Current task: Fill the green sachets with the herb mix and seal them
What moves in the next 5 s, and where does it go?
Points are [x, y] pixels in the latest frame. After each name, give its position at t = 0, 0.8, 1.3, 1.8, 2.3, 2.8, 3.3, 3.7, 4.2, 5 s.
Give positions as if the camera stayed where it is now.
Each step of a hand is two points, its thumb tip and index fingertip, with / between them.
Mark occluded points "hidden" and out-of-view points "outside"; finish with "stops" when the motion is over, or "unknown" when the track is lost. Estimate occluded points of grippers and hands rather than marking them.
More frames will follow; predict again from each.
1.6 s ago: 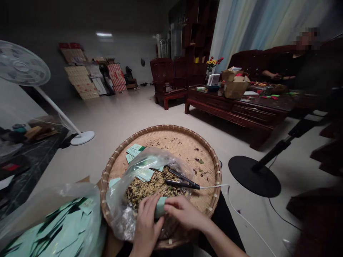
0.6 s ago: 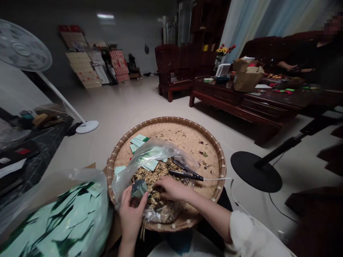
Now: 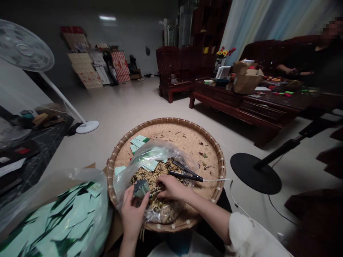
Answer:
green sachet: [141, 190] [143, 189] [154, 186] [158, 185] [156, 186] [158, 187] [155, 188] [154, 190] [162, 186] [164, 190]
left hand: [147, 192]/[141, 186] [149, 190]/[142, 183] [156, 189]/[152, 176] [160, 187]/[155, 174] [159, 186]/[153, 174] [161, 188]/[155, 176] [160, 188]/[152, 175] [158, 190]/[152, 176] [164, 190]/[166, 187] [170, 194]/[167, 187]
right hand: [159, 199]/[156, 186] [161, 194]/[155, 192] [167, 180]/[161, 178] [165, 182]/[155, 179] [170, 162]/[163, 155] [159, 179]/[152, 177] [174, 157]/[167, 148] [162, 196]/[159, 189] [162, 174]/[166, 178] [167, 184]/[174, 187]

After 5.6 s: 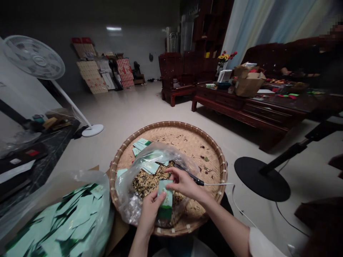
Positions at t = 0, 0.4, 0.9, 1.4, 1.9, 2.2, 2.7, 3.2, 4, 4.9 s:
green sachet: [165, 199] [163, 206] [162, 202] [161, 201] [169, 205] [167, 203] [168, 204] [169, 204] [167, 198] hidden
black handheld heat sealer: [188, 176] [188, 176] [188, 176] [181, 172] [175, 182] [175, 175] [179, 179] [177, 182] [183, 173] [188, 176]
left hand: [167, 192]/[169, 190] [163, 188]/[165, 190] [165, 191]/[166, 192] [167, 192]/[164, 190] [170, 190]/[172, 197] [167, 188]/[168, 199] [168, 188]/[168, 200] [170, 188]/[170, 200] [167, 186]/[169, 194] [110, 201]/[115, 192]
right hand: [166, 189]/[162, 179] [162, 187]/[165, 189] [172, 180]/[171, 177] [182, 180]/[179, 168] [175, 189]/[171, 183] [178, 186]/[174, 179] [177, 189]/[173, 181] [178, 188]/[174, 181] [182, 174]/[179, 170] [152, 172]/[153, 167]

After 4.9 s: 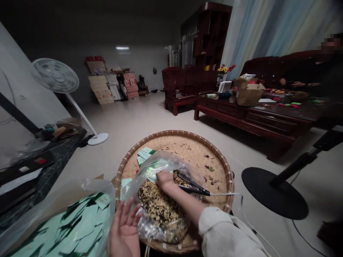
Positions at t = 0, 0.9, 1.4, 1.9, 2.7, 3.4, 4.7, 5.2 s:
green sachet: hidden [176, 206] [174, 207] [169, 202] [170, 212] [155, 206] [146, 206] [147, 205]
left hand: [118, 209]/[123, 200] [178, 210]/[176, 202] [174, 207]/[175, 206] [160, 202]/[159, 199] [156, 202]/[163, 198] [160, 211]/[154, 198] [153, 210]/[145, 200] [154, 210]/[146, 198]
right hand: [157, 182]/[158, 176] [184, 202]/[180, 206] [179, 197]/[172, 189] [178, 197]/[175, 199] [172, 207]/[164, 213] [178, 194]/[174, 190] [164, 193]/[159, 187] [169, 205]/[157, 186]

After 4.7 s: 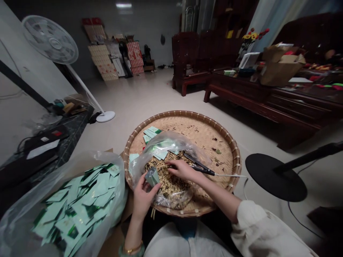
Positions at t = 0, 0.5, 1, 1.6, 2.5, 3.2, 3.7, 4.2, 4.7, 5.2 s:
green sachet: [153, 178] [153, 177] [153, 179] [154, 180] [170, 175] [169, 176] [167, 175] [161, 174] [163, 175] [163, 177]
left hand: [159, 182]/[151, 173] [160, 182]/[152, 172] [159, 182]/[151, 173] [161, 183]/[153, 173] [174, 179]/[169, 168] [174, 179]/[167, 169] [169, 177]/[166, 162] [164, 176]/[157, 164] [164, 177]/[158, 161] [166, 177]/[155, 161]
right hand: [169, 169]/[164, 164] [173, 179]/[163, 162] [171, 178]/[163, 162] [171, 183]/[158, 171] [176, 169]/[171, 163] [176, 173]/[166, 166] [177, 168]/[171, 166] [169, 179]/[165, 173] [172, 161]/[170, 158] [163, 167]/[154, 165]

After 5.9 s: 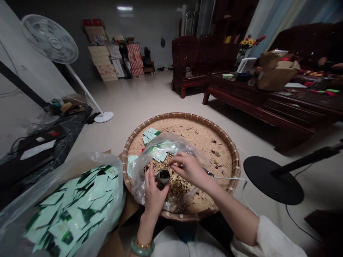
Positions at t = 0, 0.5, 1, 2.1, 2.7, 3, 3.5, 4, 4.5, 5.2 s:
green sachet: [162, 179] [163, 181] [170, 177] [176, 184] [176, 184] [174, 182] [174, 187] [170, 187] [166, 185] [171, 182]
left hand: [166, 180]/[153, 164] [167, 180]/[154, 165] [171, 180]/[160, 161] [180, 186]/[179, 182] [179, 187]/[178, 179] [176, 193]/[174, 178] [174, 198]/[178, 182] [172, 194]/[174, 181] [170, 187]/[169, 176] [174, 195]/[173, 186]
right hand: [171, 167]/[167, 165] [171, 178]/[166, 181] [177, 171]/[173, 172] [176, 179]/[184, 182] [182, 176]/[181, 182] [186, 174]/[180, 180] [181, 189]/[180, 192] [176, 176]/[174, 177] [176, 166]/[172, 161] [177, 171]/[179, 177]

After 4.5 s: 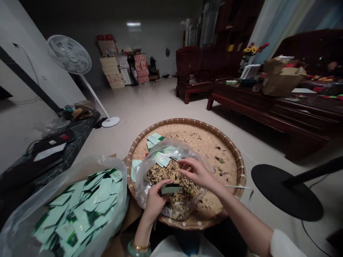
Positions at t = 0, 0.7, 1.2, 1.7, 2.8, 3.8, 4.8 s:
green sachet: [169, 190] [174, 187] [179, 188] [176, 193] [178, 194] [179, 193] [180, 199]
black handheld heat sealer: [207, 170] [207, 170] [207, 170] [207, 170] [193, 178] [197, 175] [203, 185]
left hand: [173, 192]/[172, 181] [176, 201]/[176, 191] [176, 187]/[178, 186] [183, 192]/[180, 194] [189, 194]/[183, 190] [177, 183]/[182, 188] [178, 185]/[179, 196]
right hand: [178, 171]/[176, 166] [180, 175]/[182, 182] [173, 173]/[180, 179] [174, 171]/[181, 181] [189, 183]/[184, 178] [193, 181]/[188, 174] [193, 183]/[188, 179]

